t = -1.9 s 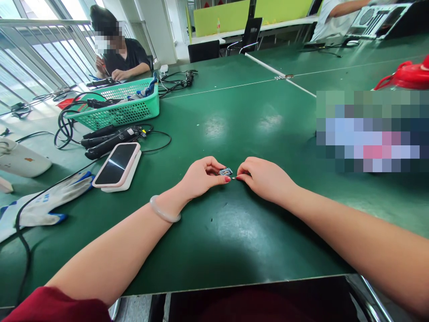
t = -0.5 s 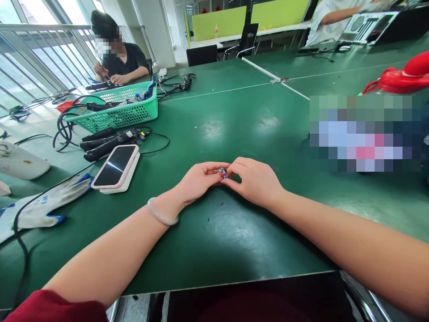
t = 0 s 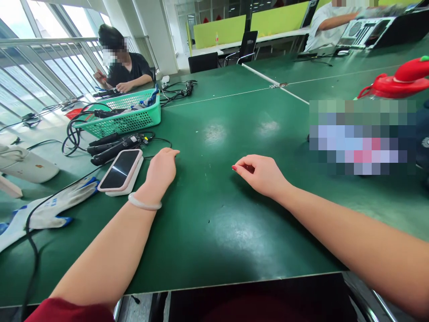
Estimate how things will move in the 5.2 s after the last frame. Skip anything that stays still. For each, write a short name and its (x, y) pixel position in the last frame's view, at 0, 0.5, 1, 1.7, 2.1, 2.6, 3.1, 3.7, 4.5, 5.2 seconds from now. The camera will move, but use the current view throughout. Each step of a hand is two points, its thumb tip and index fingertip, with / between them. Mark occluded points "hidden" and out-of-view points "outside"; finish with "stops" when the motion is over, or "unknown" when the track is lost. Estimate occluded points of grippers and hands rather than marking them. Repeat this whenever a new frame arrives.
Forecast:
small blue circuit board: hidden hidden hidden hidden hidden hidden (214, 171) (222, 177) (222, 181) (214, 169)
left hand: (172, 159)/(180, 153) (167, 161)/(169, 160) (164, 156)/(167, 153) (213, 164)/(216, 161) (208, 167)/(213, 167) (216, 170)/(220, 173) (219, 173)/(220, 174) (221, 182)/(227, 167) (226, 187)/(229, 166) (217, 172)/(221, 170)
right hand: (235, 167)/(238, 175) (236, 167)/(236, 174) (235, 167)/(234, 173) (227, 185)/(224, 180) (224, 187)/(217, 179) (231, 184)/(229, 184) (231, 179)/(228, 179) (230, 177)/(229, 175) (229, 181)/(227, 176) (236, 182)/(238, 187)

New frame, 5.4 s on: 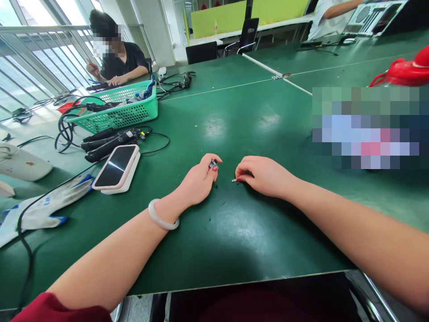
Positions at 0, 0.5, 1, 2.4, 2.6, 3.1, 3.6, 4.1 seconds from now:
small blue circuit board: (213, 165) (213, 165) (217, 170) (223, 176) stops
left hand: (215, 168)/(221, 163) (214, 168)/(220, 163) (220, 175)/(223, 169) (232, 186)/(226, 175) (232, 186)/(226, 175) (226, 181)/(221, 171) (231, 188)/(224, 180) (229, 183)/(224, 173)
right hand: (239, 176)/(240, 183) (238, 177)/(240, 183) (241, 172)/(240, 173) (230, 175)/(228, 178) (229, 176)/(230, 178) (241, 182)/(241, 188) (230, 175)/(229, 180) (230, 174)/(232, 177)

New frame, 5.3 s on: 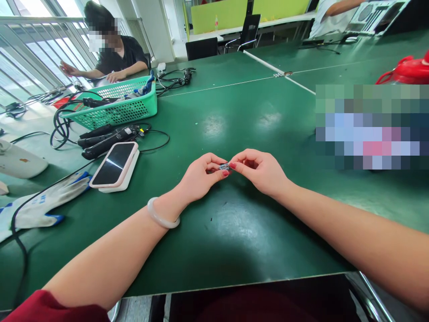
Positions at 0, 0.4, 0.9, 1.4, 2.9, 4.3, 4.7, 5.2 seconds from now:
small blue circuit board: (225, 166) (227, 167) (225, 168) (225, 169) (225, 173) (226, 171) (225, 172) (213, 165)
left hand: (230, 172)/(225, 167) (230, 166)/(227, 166) (228, 173)/(225, 166) (228, 173)/(225, 167) (231, 179)/(226, 173) (228, 178)/(227, 170) (228, 173)/(233, 167) (213, 164)/(219, 159)
right hand: (230, 164)/(230, 167) (236, 168)/(230, 170) (239, 170)/(239, 168) (237, 170)/(236, 175) (234, 171)/(231, 176) (234, 171)/(231, 168) (226, 178)/(232, 174) (224, 177)/(233, 176)

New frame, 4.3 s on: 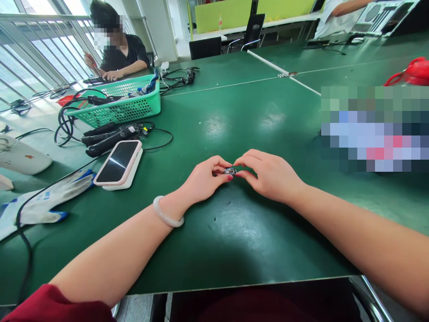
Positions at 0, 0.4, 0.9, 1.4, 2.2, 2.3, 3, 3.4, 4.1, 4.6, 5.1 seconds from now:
small blue circuit board: (230, 171) (229, 172) (217, 165) hidden hidden hidden hidden hidden hidden hidden hidden
bunch of tiny electronic components: hidden hidden hidden hidden (208, 164) (231, 174) (231, 174) (231, 174) (231, 174) (231, 174) hidden
left hand: (232, 178)/(231, 170) (232, 172)/(237, 166) (217, 163)/(223, 158) (161, 152)/(164, 151) (208, 153)/(214, 150) (218, 156)/(225, 152) (161, 144)/(165, 141) (162, 149)/(160, 142) (220, 159)/(225, 153) (220, 162)/(227, 160) (231, 173)/(233, 160)
right hand: (239, 171)/(236, 167) (230, 178)/(236, 174) (228, 176)/(237, 175) (243, 158)/(247, 167) (236, 173)/(236, 171) (235, 176)/(232, 169) (236, 174)/(230, 168) (237, 173)/(231, 167) (233, 179)/(226, 171) (237, 169)/(235, 172) (234, 165)/(231, 167)

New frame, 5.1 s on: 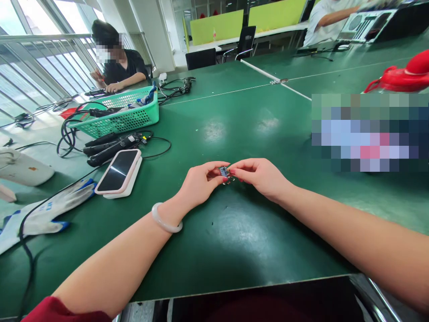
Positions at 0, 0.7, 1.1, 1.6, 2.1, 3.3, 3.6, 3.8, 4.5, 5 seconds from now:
small blue circuit board: (225, 172) (224, 172) (226, 174) (216, 169) (218, 174) (218, 174) (223, 179) (223, 178) (216, 170) (221, 175)
left hand: (228, 178)/(230, 166) (227, 178)/(227, 159) (227, 181)/(231, 161) (220, 174)/(223, 168) (223, 180)/(220, 171) (222, 179)/(218, 172) (228, 184)/(224, 177) (230, 186)/(225, 177) (221, 176)/(215, 170) (229, 182)/(217, 176)
right hand: (230, 171)/(227, 173) (230, 170)/(229, 172) (231, 172)/(228, 175) (231, 181)/(229, 183) (233, 176)/(232, 180) (230, 179)/(231, 183) (231, 175)/(229, 179) (231, 176)/(229, 180) (227, 185)/(227, 185) (229, 175)/(230, 179)

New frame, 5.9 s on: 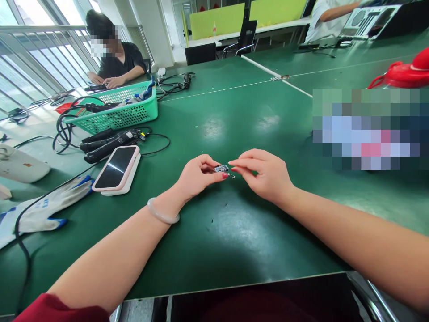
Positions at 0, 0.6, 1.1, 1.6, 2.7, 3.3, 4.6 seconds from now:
left hand: (229, 177)/(218, 170) (229, 183)/(220, 173) (230, 186)/(220, 176) (230, 181)/(221, 173) (166, 154)/(168, 149) (165, 155)/(163, 152) (229, 175)/(232, 171)
right hand: (236, 166)/(229, 166) (237, 171)/(236, 176) (233, 170)/(230, 176) (231, 172)/(229, 170) (236, 163)/(235, 167) (238, 166)/(235, 169) (243, 160)/(232, 161)

